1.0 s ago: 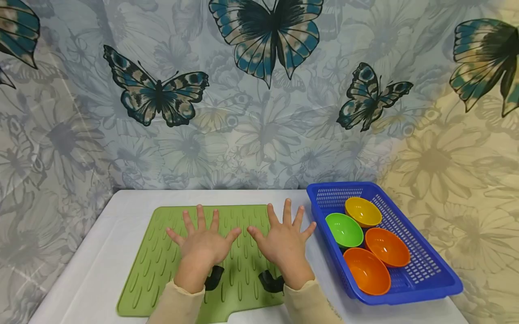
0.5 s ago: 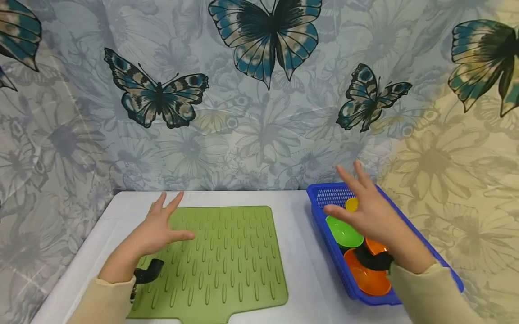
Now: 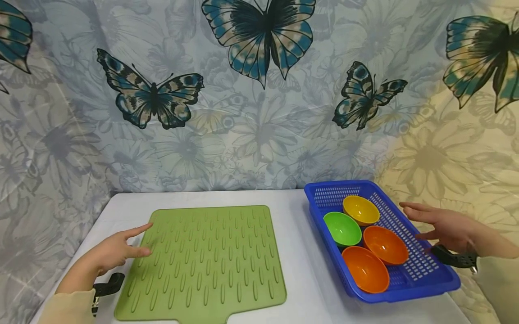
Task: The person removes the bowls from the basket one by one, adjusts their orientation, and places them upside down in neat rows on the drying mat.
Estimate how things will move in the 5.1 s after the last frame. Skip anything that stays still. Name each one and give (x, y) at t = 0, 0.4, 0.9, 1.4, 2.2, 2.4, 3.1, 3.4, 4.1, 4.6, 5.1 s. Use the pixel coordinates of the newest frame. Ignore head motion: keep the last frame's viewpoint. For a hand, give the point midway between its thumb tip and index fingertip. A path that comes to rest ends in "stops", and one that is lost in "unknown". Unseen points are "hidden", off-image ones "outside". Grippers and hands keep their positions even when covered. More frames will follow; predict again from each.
orange plastic bowl: (385, 246) (385, 246) (379, 241) (379, 241) (380, 240) (385, 235) (335, 215) (321, 220) (280, 234) (261, 246) (257, 248)
left hand: (157, 237) (151, 243) (150, 251) (146, 253) (145, 254) (145, 254) (144, 254) (154, 243) (231, 228) (247, 233) (249, 236)
right hand: (413, 208) (411, 225) (402, 233) (395, 238) (404, 250) (409, 242) (360, 216) (344, 219) (303, 232) (283, 242) (278, 244)

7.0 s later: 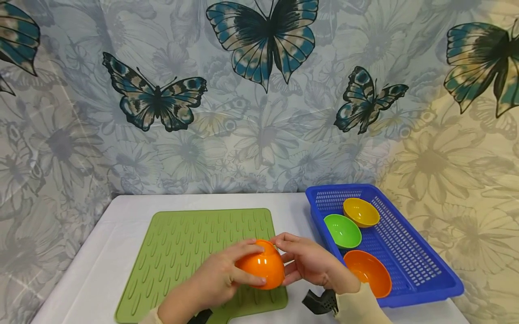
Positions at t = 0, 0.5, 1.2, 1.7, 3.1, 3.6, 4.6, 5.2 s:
orange plastic bowl: (262, 265) (266, 261) (264, 252) (255, 250) (172, 222) stops
left hand: (260, 283) (271, 283) (265, 252) (257, 249) (171, 219) (166, 221) stops
right hand: (278, 245) (281, 244) (276, 238) (268, 248) (182, 216) (179, 218) (201, 195) (329, 173)

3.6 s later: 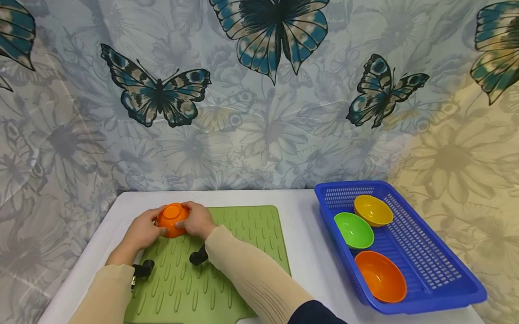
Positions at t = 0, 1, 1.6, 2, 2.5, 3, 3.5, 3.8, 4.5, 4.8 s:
green plastic bowl: (354, 231) (354, 231) (354, 231) (354, 231) (354, 231) (354, 231) (353, 230) (355, 230) (365, 224) (365, 220)
right hand: (184, 216) (206, 193) (341, 171) (389, 204) (379, 222) (368, 224) (368, 233) (371, 233) (383, 225) (386, 221)

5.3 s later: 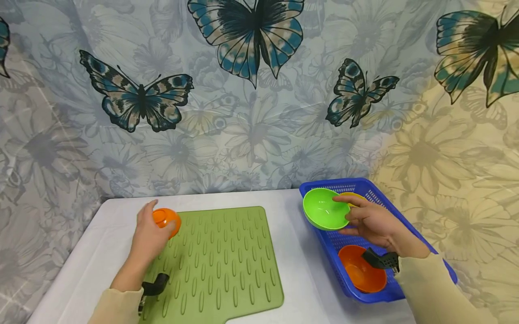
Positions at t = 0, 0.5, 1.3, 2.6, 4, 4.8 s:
green plastic bowl: (327, 209) (286, 228) (262, 247) (258, 252) (265, 267) (252, 243)
left hand: (170, 212) (240, 231) (247, 250) (248, 272) (265, 274) (252, 244)
right hand: (345, 209) (306, 225) (282, 244) (289, 235) (283, 250) (266, 240)

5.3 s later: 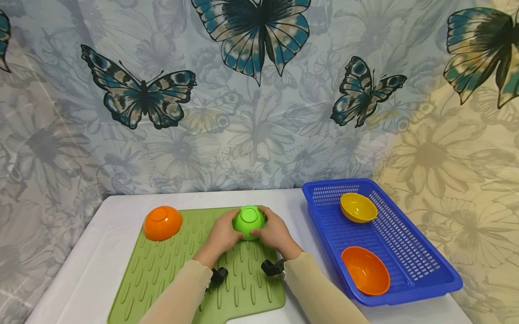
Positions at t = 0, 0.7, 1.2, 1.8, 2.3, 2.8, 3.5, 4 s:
orange plastic bowl: (366, 271) (366, 271) (366, 271) (366, 271) (366, 271) (366, 271) (362, 254) (365, 250)
right hand: (261, 219) (261, 218) (261, 217) (273, 215) (360, 235) (373, 259) (380, 250) (380, 247)

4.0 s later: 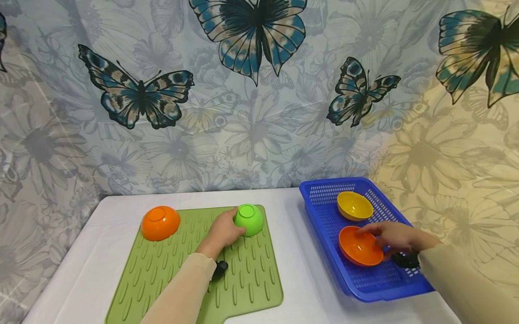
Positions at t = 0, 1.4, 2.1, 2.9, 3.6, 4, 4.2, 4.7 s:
orange plastic bowl: (361, 247) (347, 227) (315, 227) (280, 240) (267, 246) (262, 246) (258, 244) (253, 242)
left hand: (246, 219) (246, 219) (245, 210) (260, 230) (260, 241) (256, 242) (250, 239) (250, 244)
right hand: (376, 244) (361, 226) (331, 226) (298, 237) (283, 243) (286, 239) (296, 229) (295, 230)

